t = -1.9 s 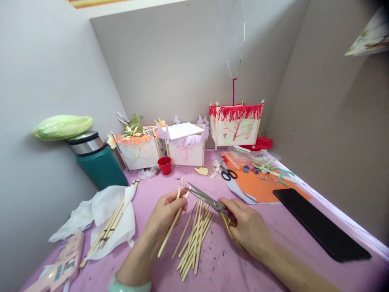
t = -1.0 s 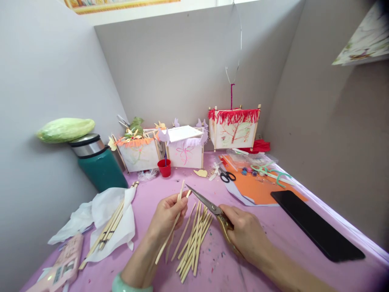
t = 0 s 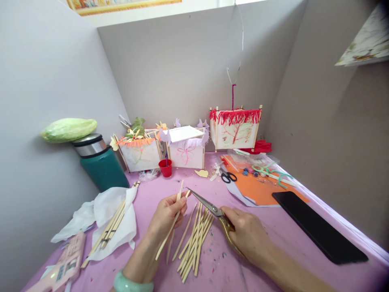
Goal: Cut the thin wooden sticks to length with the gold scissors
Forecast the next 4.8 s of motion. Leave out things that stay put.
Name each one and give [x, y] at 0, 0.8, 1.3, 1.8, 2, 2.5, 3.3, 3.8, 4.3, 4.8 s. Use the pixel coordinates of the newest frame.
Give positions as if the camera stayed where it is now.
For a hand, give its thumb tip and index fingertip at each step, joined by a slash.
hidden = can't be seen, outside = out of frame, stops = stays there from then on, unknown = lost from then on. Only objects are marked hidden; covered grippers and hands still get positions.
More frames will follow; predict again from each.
gold-handled scissors: [222, 217] [222, 216] [234, 220] [232, 221] [234, 218] [225, 212] [224, 215] stops
left hand: [190, 198]/[189, 198] [191, 198]/[189, 200] [188, 205]/[189, 206] [187, 215]/[189, 220] [186, 211]/[189, 212] [191, 199]/[191, 192] [190, 199]/[189, 193] [192, 200]/[189, 195] [190, 197]/[189, 190] [191, 200]/[190, 193]
right hand: [229, 222]/[221, 219] [229, 220]/[220, 215] [227, 205]/[220, 219] [223, 208]/[217, 218] [231, 205]/[216, 216] [220, 221]/[218, 204] [223, 218]/[217, 209] [218, 222]/[217, 208] [218, 221]/[221, 220] [218, 225]/[218, 208]

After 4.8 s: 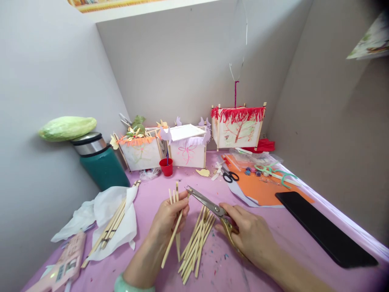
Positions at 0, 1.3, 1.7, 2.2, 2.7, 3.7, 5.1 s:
gold-handled scissors: [224, 216] [226, 216] [226, 217] [224, 218] [224, 220] [231, 223] [238, 211]
bunch of thin wooden sticks: [176, 224] [176, 225] [175, 225] [177, 227] [178, 229] [182, 228] [186, 231]
left hand: [193, 200]/[192, 193] [194, 201]/[192, 198] [194, 204]/[188, 208] [197, 205]/[192, 212] [201, 208]/[200, 213] [195, 218]/[195, 220] [205, 213]/[205, 218]
right hand: [220, 225]/[220, 208] [225, 221]/[221, 206] [226, 220]/[221, 212] [217, 231]/[219, 204] [218, 225]/[218, 206] [224, 208]/[217, 222] [225, 211]/[223, 211]

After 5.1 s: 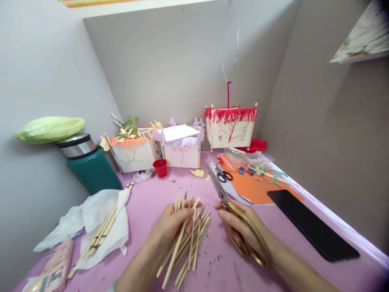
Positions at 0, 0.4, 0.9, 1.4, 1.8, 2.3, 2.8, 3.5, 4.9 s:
gold-handled scissors: [231, 211] [218, 216] [218, 218] [221, 215] [222, 212] [223, 211] [221, 214] [220, 217] [219, 218]
bunch of thin wooden sticks: [179, 234] [173, 229] [175, 230] [172, 227] [181, 230] [177, 229] [175, 227] [174, 228] [173, 231]
left hand: [198, 215]/[198, 219] [188, 203]/[187, 210] [193, 203]/[188, 215] [187, 200]/[187, 210] [194, 219]/[191, 223] [192, 207]/[193, 212] [190, 200]/[191, 199] [190, 200]/[188, 221] [187, 202]/[184, 219]
right hand: [218, 212]/[216, 211] [211, 227]/[213, 210] [214, 224]/[214, 209] [217, 216]/[219, 218] [220, 214]/[218, 212] [220, 213]/[219, 212] [218, 218]/[216, 213] [219, 221]/[215, 208] [219, 220]/[216, 219]

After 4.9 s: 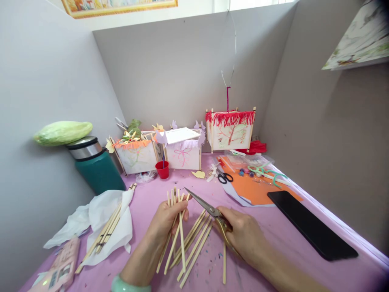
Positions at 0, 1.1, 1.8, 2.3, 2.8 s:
gold-handled scissors: [219, 217] [226, 207] [224, 210] [219, 210] [218, 207]
bunch of thin wooden sticks: [175, 229] [177, 227] [184, 229] [175, 212] [176, 213]
left hand: [188, 201]/[186, 218] [189, 200]/[190, 205] [195, 221]/[194, 226] [185, 196]/[186, 207] [183, 196]/[185, 192]
right hand: [220, 219]/[217, 219] [225, 214]/[225, 209] [223, 216]/[222, 211] [228, 219]/[219, 202] [224, 216]/[220, 205]

